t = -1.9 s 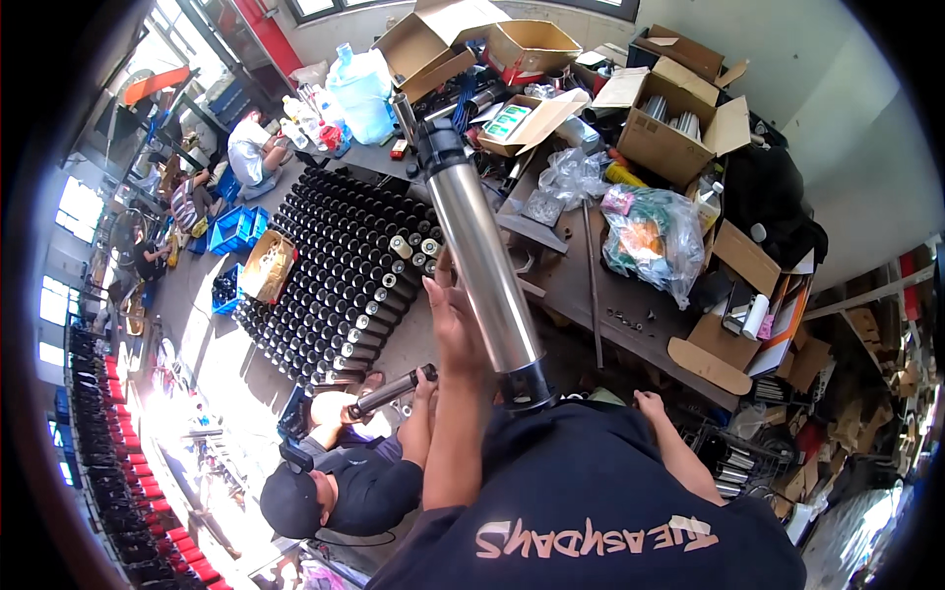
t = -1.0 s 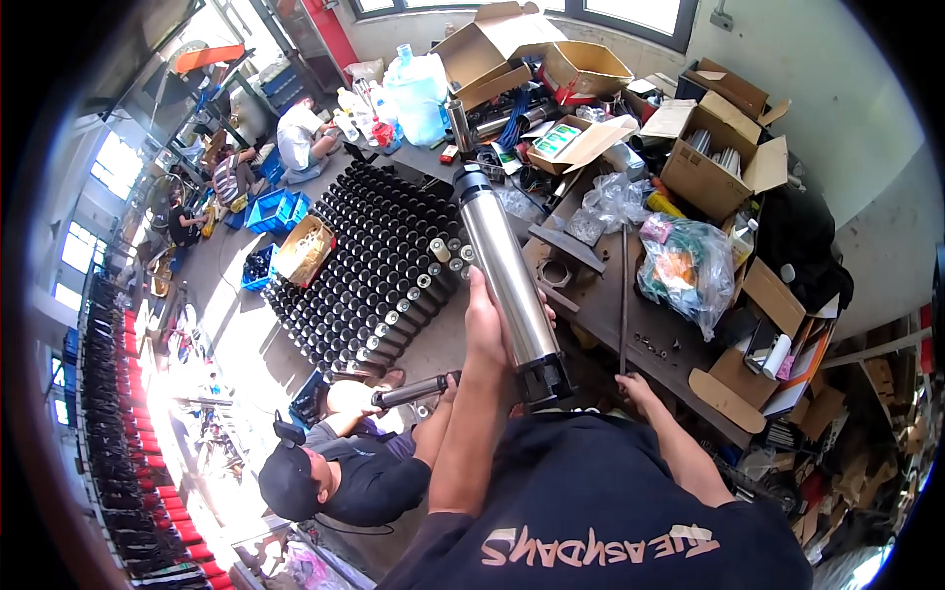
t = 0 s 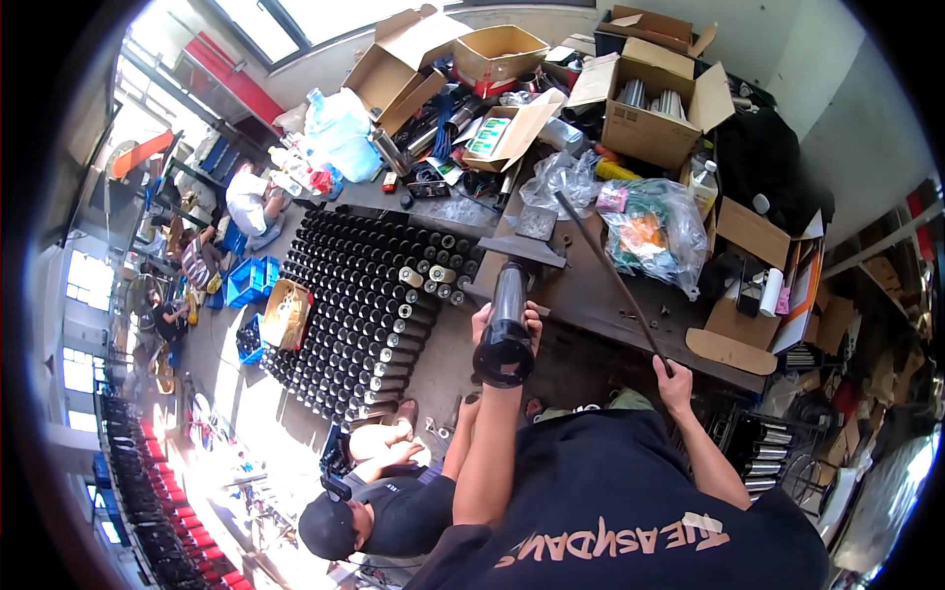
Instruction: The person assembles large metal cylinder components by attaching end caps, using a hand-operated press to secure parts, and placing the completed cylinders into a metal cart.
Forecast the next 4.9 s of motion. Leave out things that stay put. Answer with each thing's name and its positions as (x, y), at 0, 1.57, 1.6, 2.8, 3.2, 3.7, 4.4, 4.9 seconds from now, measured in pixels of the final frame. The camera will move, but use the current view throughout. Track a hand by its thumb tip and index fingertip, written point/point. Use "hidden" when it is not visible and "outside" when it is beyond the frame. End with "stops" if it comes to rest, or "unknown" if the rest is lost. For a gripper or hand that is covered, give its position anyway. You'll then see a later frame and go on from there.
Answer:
steel cylinder with black end caps: (508, 313) (490, 258) (485, 248) (515, 241) (515, 241) (515, 241) (515, 241) (487, 236)
long metal rod: (616, 280) (611, 242) (607, 231) (504, 177) (502, 179) (505, 180) (527, 197) (563, 212)
left hand: (490, 305)/(527, 297) (476, 238)/(497, 239) (474, 232)/(496, 235) (403, 242)/(393, 240) (400, 244)/(389, 242) (403, 247)/(393, 244) (441, 254)/(444, 271) (481, 235)/(500, 235)
right hand: (656, 358)/(664, 376) (685, 324)/(697, 333) (688, 312)/(701, 320) (617, 124)/(614, 121) (616, 129)/(614, 129) (615, 132)/(614, 131) (630, 155)/(639, 168) (689, 201)/(697, 219)

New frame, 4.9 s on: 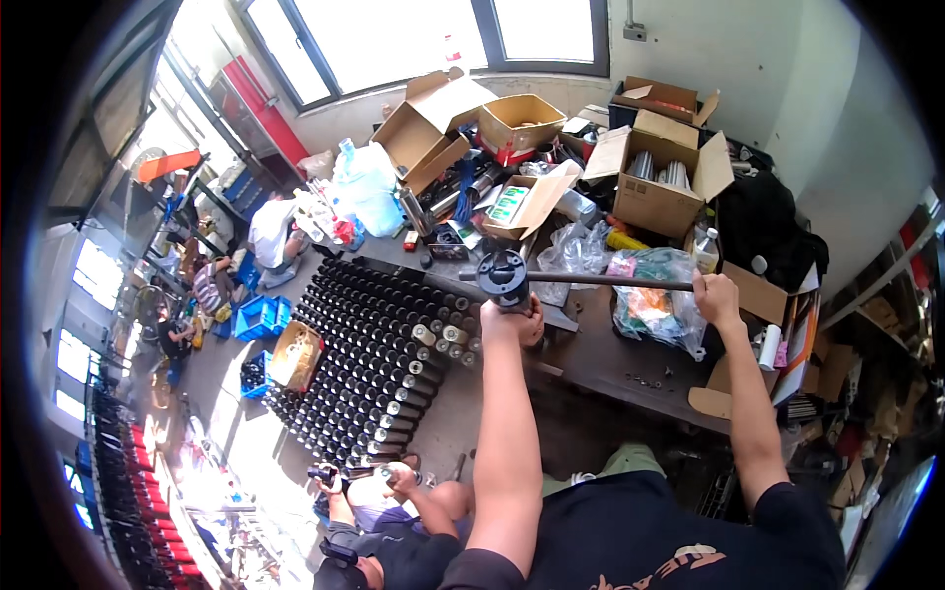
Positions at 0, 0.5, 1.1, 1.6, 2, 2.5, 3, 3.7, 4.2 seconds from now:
steel cylinder with black end caps: (512, 298) (506, 302) (513, 296) (531, 295) (552, 339) (559, 306) (558, 327) (533, 334) (542, 336)
long metal rod: (586, 279) (574, 278) (584, 263) (680, 281) (631, 341) (608, 365) (606, 359) (606, 371) (616, 372)
left hand: (505, 296)/(522, 297) (510, 292)/(537, 315) (496, 301)/(512, 302) (506, 289)/(523, 279) (514, 317)/(540, 307) (556, 343)/(571, 310) (523, 360)/(582, 338) (492, 321)/(550, 334) (495, 330)/(549, 333)
right hand: (695, 268)/(701, 284) (700, 266)/(708, 280) (679, 273)/(686, 281) (744, 313)/(749, 330) (659, 413)/(654, 436) (599, 408)/(597, 418) (597, 420)/(600, 429) (646, 425)/(646, 431) (615, 418)/(609, 423)

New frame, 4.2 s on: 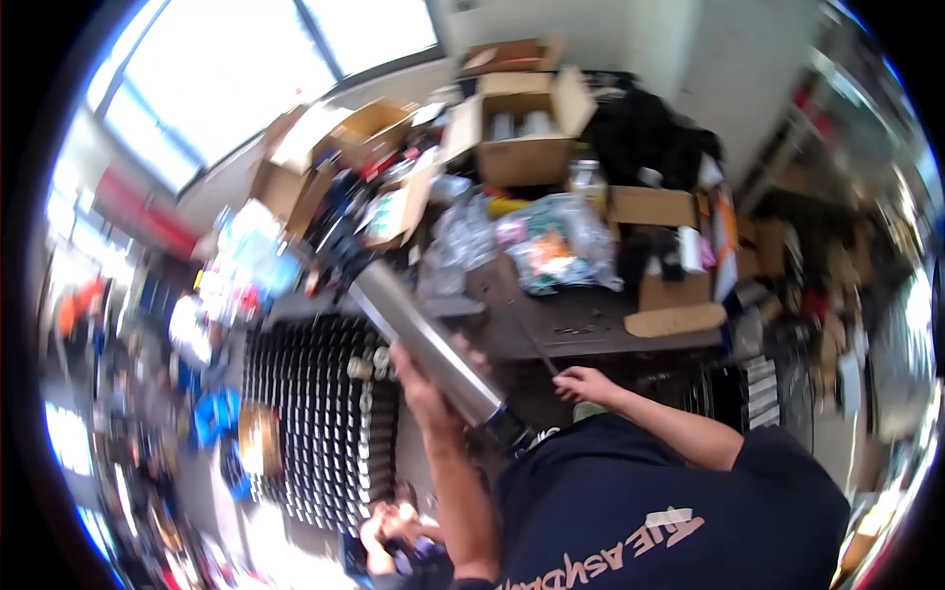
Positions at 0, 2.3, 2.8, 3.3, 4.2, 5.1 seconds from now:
long metal rod: (532, 339) (526, 326) (526, 326) (526, 326) (541, 344) (571, 301)
steel cylinder with black end caps: (465, 452) (465, 452) (465, 452) (465, 452) (465, 452) (393, 316)
left hand: (392, 352)/(444, 332) (551, 535)/(549, 537) (544, 512)/(543, 515) (529, 516)/(531, 519) (493, 464)/(499, 473) (377, 290)/(365, 290)

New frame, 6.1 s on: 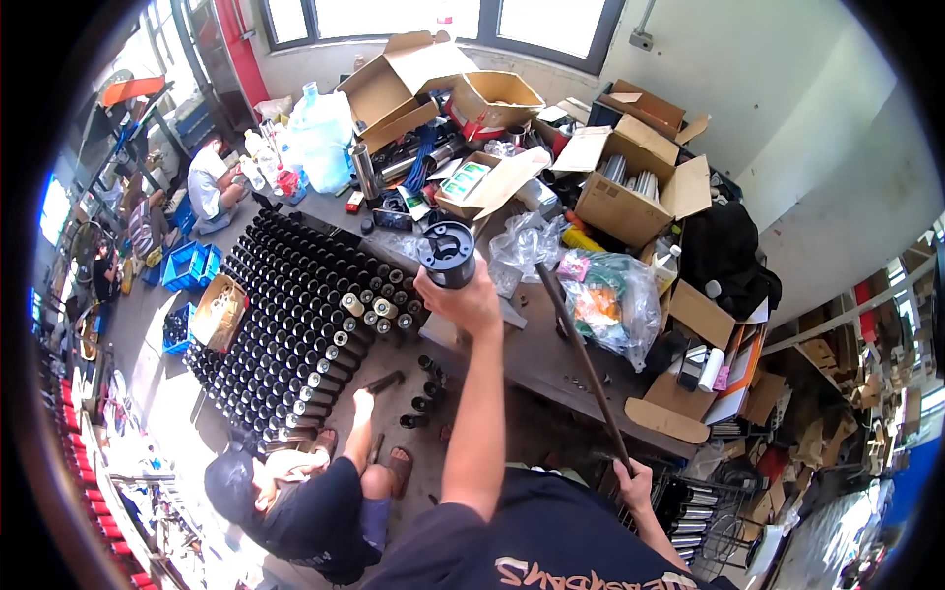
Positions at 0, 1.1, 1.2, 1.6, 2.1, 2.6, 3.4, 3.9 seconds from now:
long metal rod: (588, 369) (487, 302) (543, 265) (465, 169) (480, 228) (455, 232) (486, 228) (488, 289)
left hand: (475, 254)/(434, 262) (487, 301)/(450, 298) (554, 302)/(520, 283) (541, 242)/(549, 265) (423, 325)/(418, 316) (327, 269)/(325, 265) (374, 217)/(363, 218) (465, 284)/(432, 257)
right hand: (616, 463)/(621, 476) (561, 448)/(583, 454) (467, 495)/(467, 489) (376, 205)/(375, 207) (489, 136)/(483, 138) (584, 208)/(587, 222) (623, 242)/(627, 261) (579, 362)/(608, 365)

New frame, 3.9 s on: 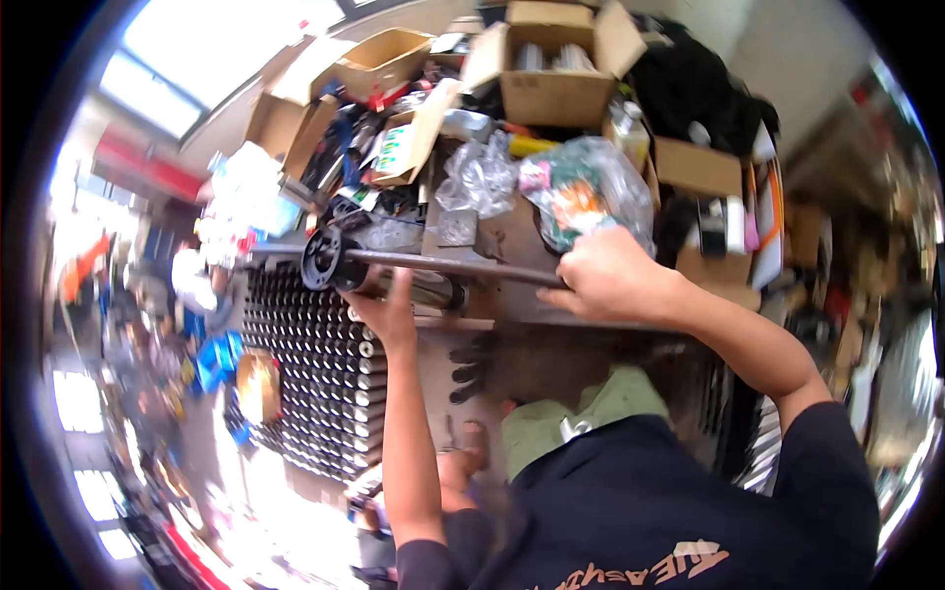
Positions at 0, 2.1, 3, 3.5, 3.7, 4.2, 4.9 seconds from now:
long metal rod: (421, 263) (353, 240) (358, 215) (385, 205) (402, 221) (553, 125) (554, 270)
steel cylinder with black end caps: (391, 280) (397, 271) (397, 271) (397, 271) (397, 271) (382, 319) (470, 368)
left hand: (402, 266)/(360, 258) (367, 359)/(351, 364) (285, 302)/(271, 319) (285, 261)/(271, 267) (278, 281)/(255, 274) (393, 335)/(362, 305) (423, 356)/(495, 352)
right hand: (548, 297)/(588, 284) (371, 129)/(364, 127) (475, 131)/(486, 116) (514, 169)/(522, 151) (519, 195)/(519, 192) (661, 101)/(670, 105) (577, 328)/(582, 341)

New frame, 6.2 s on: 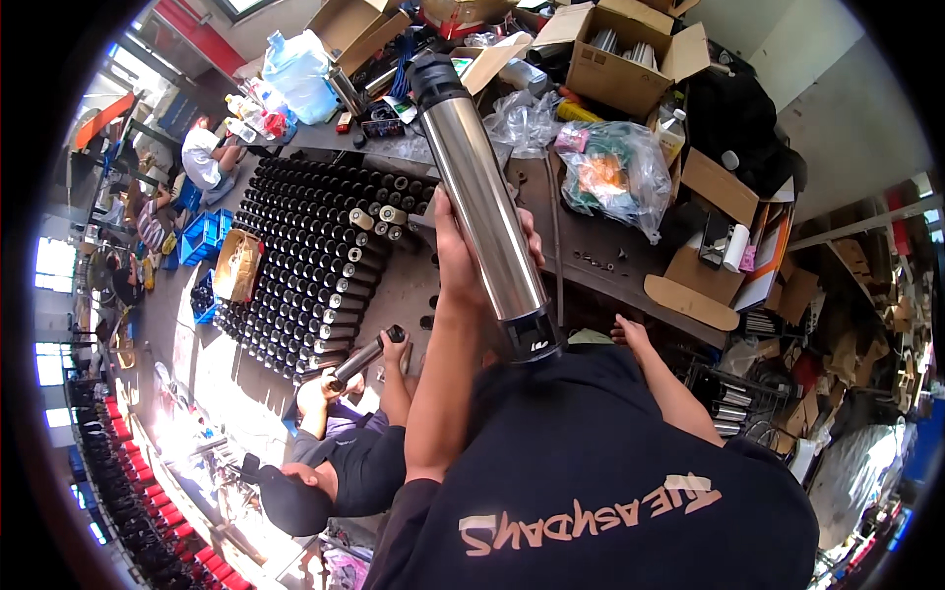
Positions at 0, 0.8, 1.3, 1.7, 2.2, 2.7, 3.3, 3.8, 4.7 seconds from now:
long metal rod: (557, 239) (557, 239) (557, 239) (557, 239) (557, 239) (557, 239) (543, 263) (583, 237) (599, 249)
steel cylinder with black end caps: (481, 206) (550, 252) (696, 458) (694, 513) (694, 507) hidden hidden hidden hidden
steel cylinder with black end caps: (437, 326) (437, 326) (437, 326) (437, 326) (437, 326) (437, 326) (430, 319) (439, 394) (429, 151)
left hand: (437, 195)/(515, 192) (540, 240)/(562, 264) (647, 382)/(644, 381) (631, 393)/(619, 389) (482, 409)/(476, 417) (475, 405)/(468, 409) (448, 330)/(443, 333) (461, 434)/(444, 417) (430, 98)/(411, 101)
right hand: (617, 316)/(614, 327) (582, 330)/(576, 318) (668, 460)/(656, 459) (671, 507)/(662, 517) (664, 458)/(662, 456) (638, 387)/(637, 386) (583, 305)/(583, 302) (616, 314)/(615, 321) (629, 345)/(636, 361)

